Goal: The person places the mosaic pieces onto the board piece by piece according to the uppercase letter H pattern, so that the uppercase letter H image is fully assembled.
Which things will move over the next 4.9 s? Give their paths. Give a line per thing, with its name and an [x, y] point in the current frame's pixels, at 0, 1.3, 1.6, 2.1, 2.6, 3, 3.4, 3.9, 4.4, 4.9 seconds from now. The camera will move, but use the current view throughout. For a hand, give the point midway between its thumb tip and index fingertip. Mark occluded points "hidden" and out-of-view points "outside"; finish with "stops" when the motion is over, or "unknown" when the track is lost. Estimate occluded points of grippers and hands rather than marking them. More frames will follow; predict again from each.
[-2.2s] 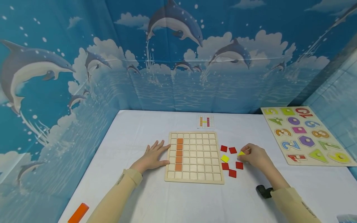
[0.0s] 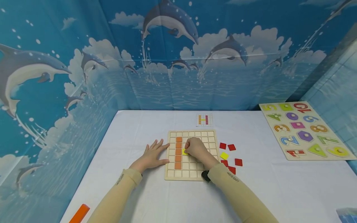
yellow square tile: [224, 156] [224, 156] [224, 156] [223, 155] [224, 155] [224, 154] [224, 154] [216, 149] [198, 148] [193, 149]
right hand: [191, 151] [233, 146] [233, 147] [230, 154] [228, 156] [228, 156] [228, 155] [221, 149] [203, 146] [198, 149]

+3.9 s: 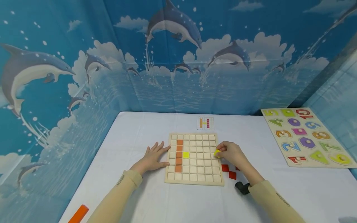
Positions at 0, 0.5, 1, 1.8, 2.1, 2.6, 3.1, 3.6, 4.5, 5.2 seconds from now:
yellow square tile: [217, 153] [199, 151] [194, 153] [193, 155] stops
red square tile: [239, 167] [239, 167] [239, 167] [239, 167] [239, 167] [239, 167] [239, 167] [239, 167] [241, 166] [233, 158]
right hand: [222, 153] [204, 150] [199, 152] [198, 154] [205, 149] [231, 151] [243, 159] [242, 163] [244, 168] [237, 160]

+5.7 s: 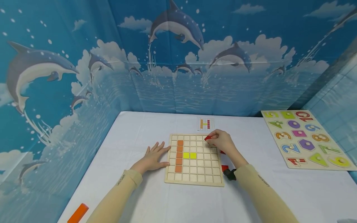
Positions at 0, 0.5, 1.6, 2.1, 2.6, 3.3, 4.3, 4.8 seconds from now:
red square tile: [208, 138] [200, 140] stops
right hand: [213, 139] [204, 139] [206, 143] [225, 139] [239, 145] [237, 149] [237, 155] [232, 150]

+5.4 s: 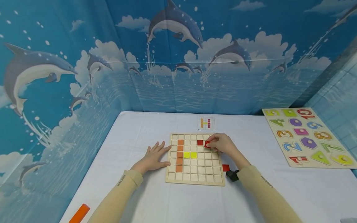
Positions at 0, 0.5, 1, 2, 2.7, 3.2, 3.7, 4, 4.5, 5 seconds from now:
red square tile: [208, 144] [201, 148] stops
red square tile: [225, 150] [225, 150] [225, 150] [225, 150] [225, 150] [224, 150] [225, 149] [225, 150] [224, 148] [211, 146]
right hand: [212, 143] [206, 146] [206, 147] [227, 142] [233, 145] [230, 147] [228, 150] [230, 151] [229, 149] [216, 146]

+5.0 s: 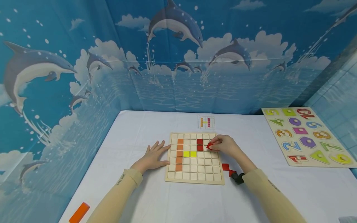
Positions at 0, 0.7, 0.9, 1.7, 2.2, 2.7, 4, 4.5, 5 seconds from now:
red square tile: [210, 146] [201, 153] stops
red square tile: [225, 167] [225, 167] [225, 167] [225, 167] [225, 167] [225, 167] [225, 167] [226, 166] [222, 157]
right hand: [215, 145] [206, 152] [206, 153] [211, 152] [228, 157] [231, 160] [230, 166] [231, 169] [226, 158]

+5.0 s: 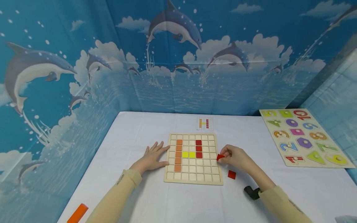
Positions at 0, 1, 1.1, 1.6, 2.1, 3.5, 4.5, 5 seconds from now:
red square tile: [220, 158] [200, 161] stops
red square tile: [231, 175] [231, 175] [231, 175] [231, 175] [231, 175] [231, 174] [231, 174] [217, 162]
right hand: [224, 159] [206, 159] [206, 160] [206, 161] [220, 161] [236, 173] [236, 176] [221, 164]

